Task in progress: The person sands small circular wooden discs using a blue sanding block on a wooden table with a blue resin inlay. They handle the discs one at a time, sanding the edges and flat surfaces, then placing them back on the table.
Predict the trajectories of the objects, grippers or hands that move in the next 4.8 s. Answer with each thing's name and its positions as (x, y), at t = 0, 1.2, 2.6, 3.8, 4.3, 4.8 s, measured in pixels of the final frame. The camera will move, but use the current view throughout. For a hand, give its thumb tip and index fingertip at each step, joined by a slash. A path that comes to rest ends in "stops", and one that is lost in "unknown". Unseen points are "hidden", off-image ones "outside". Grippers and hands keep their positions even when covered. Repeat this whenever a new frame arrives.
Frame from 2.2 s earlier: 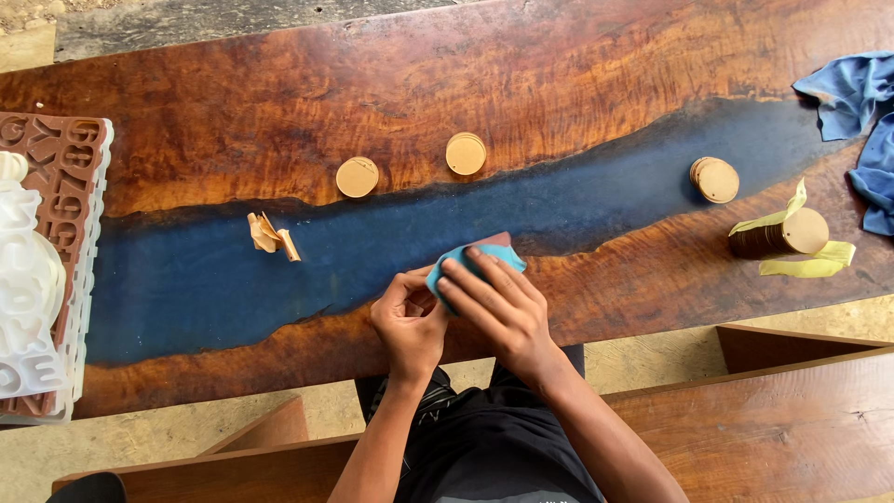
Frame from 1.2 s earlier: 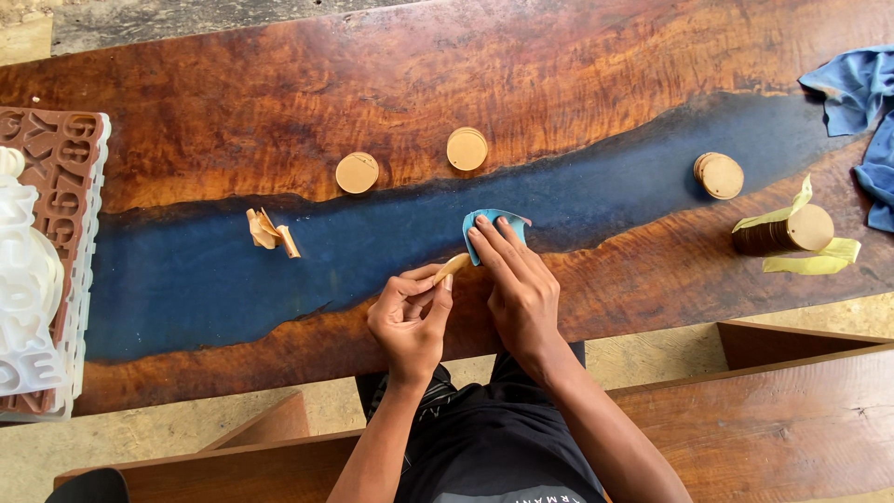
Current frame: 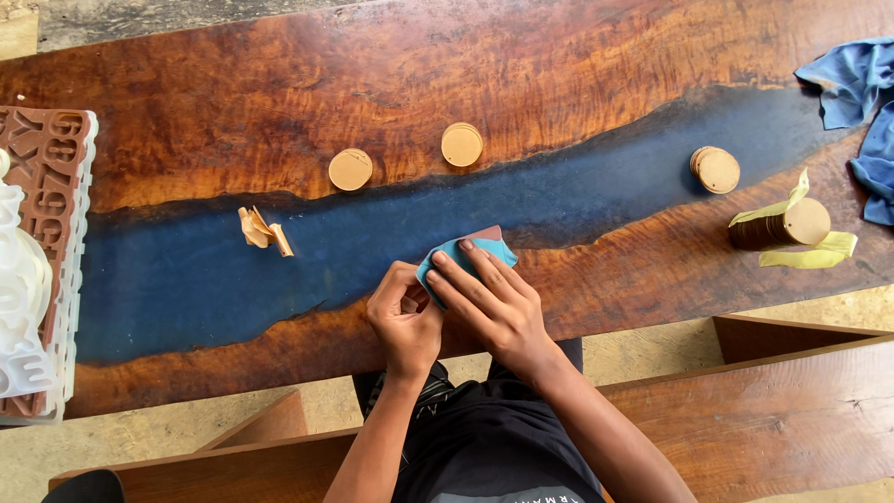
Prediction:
blue sanding pad: (462, 261) (484, 230) (478, 240) (481, 243) (493, 233) (466, 262)
left hand: (443, 270)/(441, 279) (438, 274)/(426, 262) (449, 276)/(441, 280) (449, 274)/(436, 274) (443, 274)/(429, 273) (443, 271)/(434, 265)
right hand: (451, 289)/(425, 278) (481, 250)/(457, 229) (468, 264)/(446, 243) (470, 272)/(451, 248) (487, 256)/(464, 232) (452, 289)/(430, 275)

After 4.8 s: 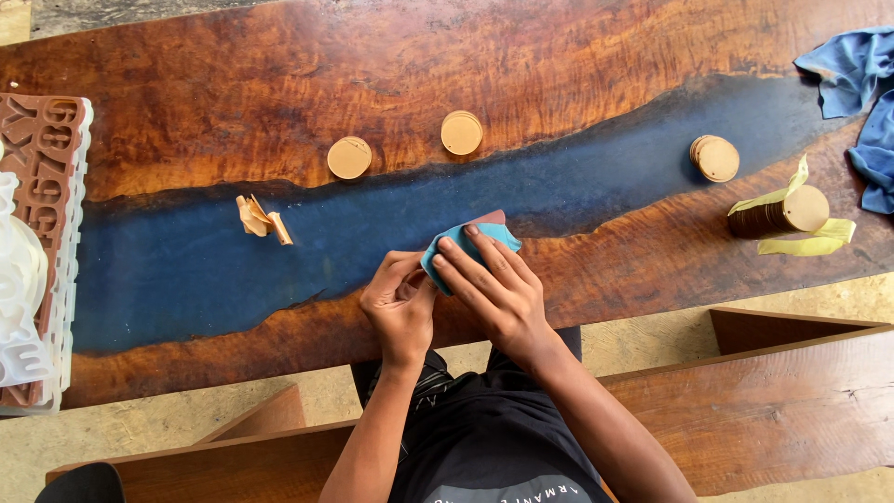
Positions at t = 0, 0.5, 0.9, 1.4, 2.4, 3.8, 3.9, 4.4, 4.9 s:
blue sanding pad: (468, 247) (495, 221) (469, 241) (483, 231) (463, 248) (482, 229) (469, 246) (484, 223) (476, 228)
left hand: (444, 258)/(436, 252) (449, 260)/(439, 256) (445, 260)/(439, 259) (448, 260)/(434, 258) (444, 262)/(437, 276) (448, 263)/(429, 274) stops
right hand: (454, 275)/(432, 261) (490, 243)/(468, 219) (459, 267)/(435, 249) (479, 260)/(456, 237) (454, 280)/(431, 260) (483, 250)/(456, 228) (464, 268)/(437, 253) (490, 243)/(465, 219) (474, 246)/(450, 224)

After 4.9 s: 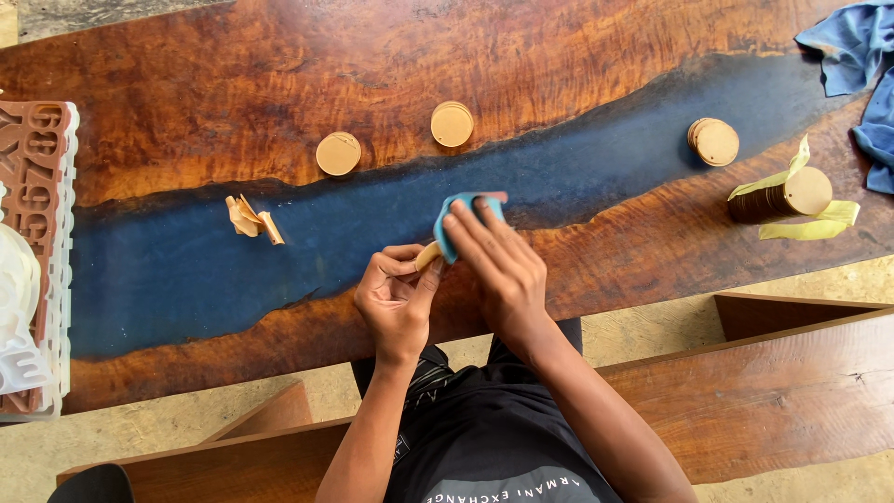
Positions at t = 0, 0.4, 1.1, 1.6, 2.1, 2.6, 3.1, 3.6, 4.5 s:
blue sanding pad: (467, 222) (491, 211) (468, 228) (466, 234) (471, 226) (464, 225) (458, 228) (460, 222) (481, 209)
small round wooden disc: (427, 254) (436, 255) (423, 245) (421, 243) (417, 242) (424, 244) (425, 247) (435, 249) (453, 251)
left hand: (441, 260)/(418, 270) (441, 261)/(426, 239) (436, 254)/(423, 228) (425, 256)/(411, 232) (418, 256)/(399, 229) (417, 255)/(414, 223) (405, 248)/(428, 216) (435, 258)/(433, 225) (447, 265)/(444, 227)
right hand: (465, 241)/(439, 219) (496, 231)/(474, 207) (459, 253)/(435, 230) (457, 260)/(430, 243) (459, 255)/(434, 236) (455, 252)/(429, 232) (459, 256)/(424, 234) (462, 246)/(428, 224) (487, 232)/(455, 208)

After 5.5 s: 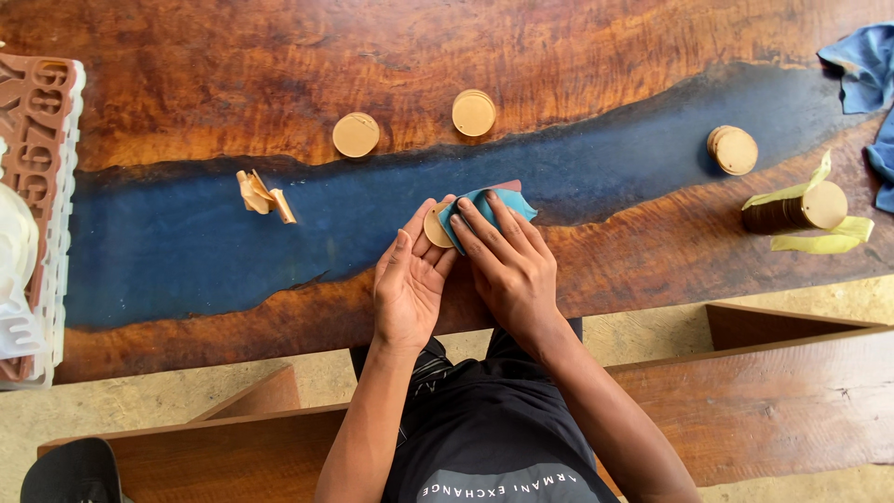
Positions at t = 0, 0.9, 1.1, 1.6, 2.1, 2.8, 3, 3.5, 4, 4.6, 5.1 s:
blue sanding pad: (485, 214) (479, 218) (490, 210) (493, 212) (481, 218) (510, 208) (489, 216) (522, 203) (527, 204) stops
small round wooden disc: (443, 225) (458, 235) (461, 237) (452, 235) (454, 235) (456, 234) (449, 235) (449, 232) (451, 250) (442, 252) (439, 259)
left hand: (400, 234)/(430, 202) (402, 234)/(452, 212) (404, 232)/(458, 209) (437, 255)/(442, 213) (414, 244)/(443, 212) (444, 256)/(444, 206) (428, 250)/(441, 206) (441, 247)/(433, 204) (469, 255)/(447, 223) (471, 254)/(457, 227) (434, 241)/(450, 257)
right hand: (473, 240)/(450, 221) (466, 251)/(442, 229) (478, 235)/(457, 211) (480, 243)/(457, 218) (465, 251)/(441, 233) (504, 237)/(480, 209) (470, 255)/(447, 235) (507, 226)/(485, 204) (521, 231)/(496, 206) stops

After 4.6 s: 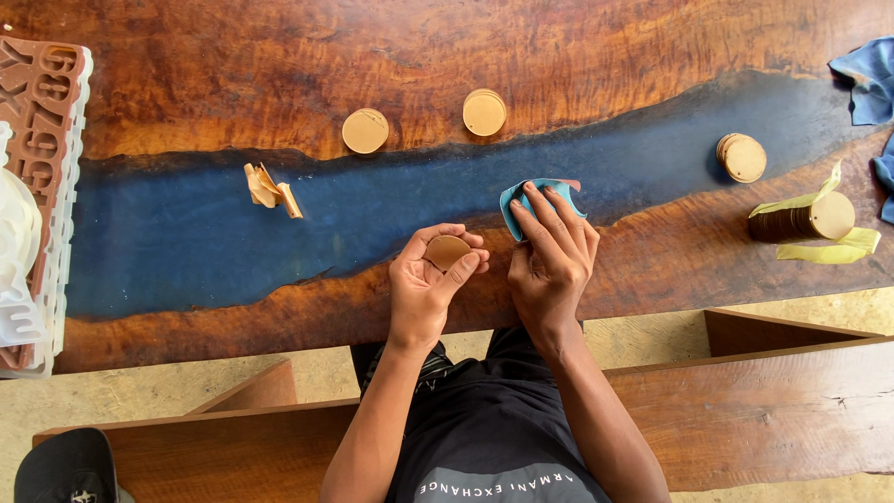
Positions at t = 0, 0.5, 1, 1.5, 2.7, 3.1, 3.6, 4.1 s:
blue sanding pad: (538, 207) (538, 206) (539, 207) (538, 208) (492, 183) (392, 99) (561, 44) (577, 84)
small round wooden disc: (448, 253) (446, 260) (443, 267) (447, 279) (383, 191) (358, 133) (367, 132) hidden
left hand: (477, 256)/(463, 228) (441, 241)/(456, 257) (471, 269)/(465, 254) (480, 285)/(472, 259) (379, 174)/(383, 167) (349, 113)/(344, 110) (397, 138)/(364, 98) (394, 135)/(379, 111)
right hand: (532, 231)/(509, 205) (530, 231)/(510, 208) (530, 231)/(510, 209) (530, 230)/(510, 210) (497, 208)/(469, 188) (395, 122)/(367, 111) (555, 79)/(548, 46) (570, 114)/(567, 79)

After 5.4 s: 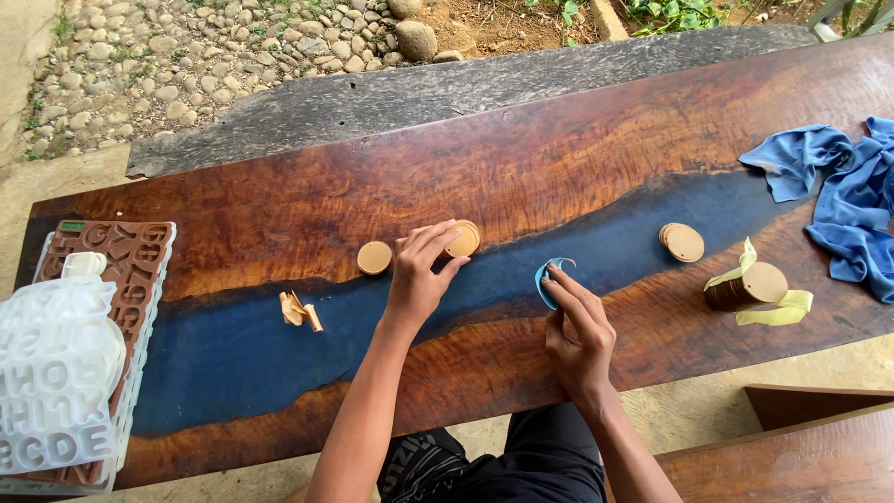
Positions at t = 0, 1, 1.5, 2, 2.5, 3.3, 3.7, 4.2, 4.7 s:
blue sanding pad: (552, 281) (553, 282) (531, 311) (500, 327) (483, 322) (501, 302) (484, 318) stops
small round wooden disc: (460, 239) (473, 337) (475, 335) (463, 330) (460, 329) (456, 327) (460, 331) (465, 336) (457, 334)
left hand: (467, 258)/(461, 235) (474, 352)/(475, 323) (475, 349)/(470, 335) (454, 339)/(459, 329) (463, 338)/(461, 327) (455, 338)/(458, 333) (459, 341)/(461, 336) stops
right hand: (559, 303)/(542, 283) (555, 299)/(545, 284) (541, 331)/(524, 311) (508, 340)/(493, 325) (485, 343)/(469, 324) (506, 322)/(480, 305) (482, 340)/(459, 330) (494, 337)/(472, 322) (485, 337)/(467, 322)

